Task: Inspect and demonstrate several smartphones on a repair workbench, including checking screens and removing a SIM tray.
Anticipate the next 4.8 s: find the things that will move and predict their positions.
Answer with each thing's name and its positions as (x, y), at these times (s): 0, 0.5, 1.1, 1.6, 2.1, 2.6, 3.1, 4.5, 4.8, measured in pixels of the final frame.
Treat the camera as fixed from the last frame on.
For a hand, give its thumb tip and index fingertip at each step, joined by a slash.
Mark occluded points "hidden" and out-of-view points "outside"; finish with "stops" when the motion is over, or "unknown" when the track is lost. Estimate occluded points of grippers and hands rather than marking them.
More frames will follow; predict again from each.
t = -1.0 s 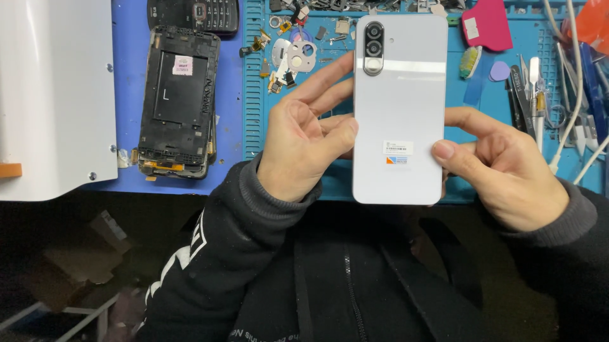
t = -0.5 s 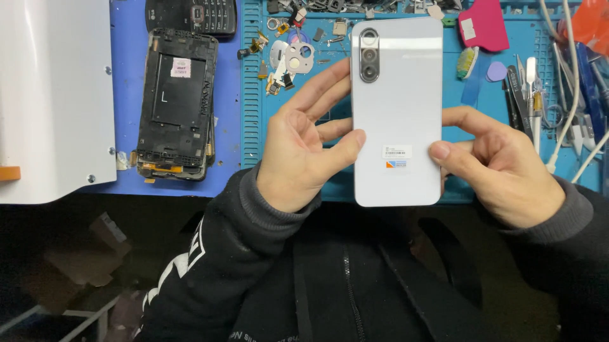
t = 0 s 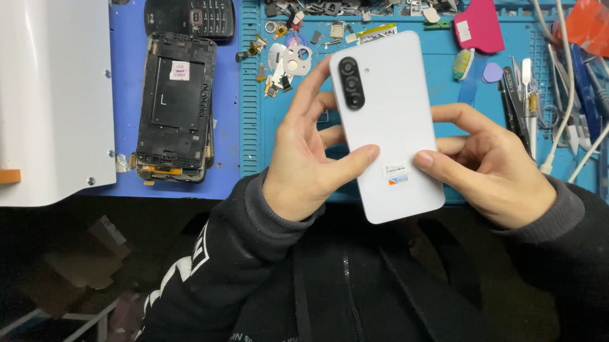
white smartphone with triple camera: (387, 127) (393, 154) outside (578, 125) (543, 133) (546, 137) (540, 139) (420, 126) (419, 141)
left hand: (372, 153)/(332, 58) (338, 156)/(325, 106) (398, 143)/(409, 124) (423, 129)/(415, 119) (420, 116)/(426, 111) (434, 161)/(403, 148) (438, 159)/(399, 144) (396, 107)/(374, 23) (376, 111)/(371, 39)
right hand: (425, 159)/(416, 126) (442, 150)/(420, 133) (597, 148)/(560, 141) outside/(605, 127) outside/(575, 121) outside/(574, 123) outside/(569, 123) (466, 159)/(455, 129) (453, 183)/(463, 153)

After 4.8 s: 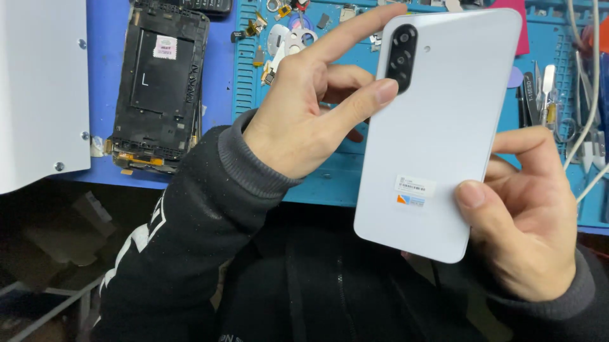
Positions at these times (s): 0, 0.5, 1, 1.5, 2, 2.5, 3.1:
white smartphone with triple camera: (436, 133) (445, 147) (439, 151) (467, 139) (445, 174) (440, 165) (444, 160)
left hand: (391, 93)/(395, 5) (376, 82)/(394, 15) (370, 80)/(391, 25) (401, 72)/(405, 57) (393, 105)/(427, 33) (392, 129)/(425, 50) (374, 133)/(413, 61)
right hand: (468, 184)/(483, 151) (467, 208)/(500, 169) (459, 212)/(495, 174) (465, 226)/(469, 185) (450, 229)/(471, 132) (428, 234)/(475, 128) (404, 237)/(451, 141)

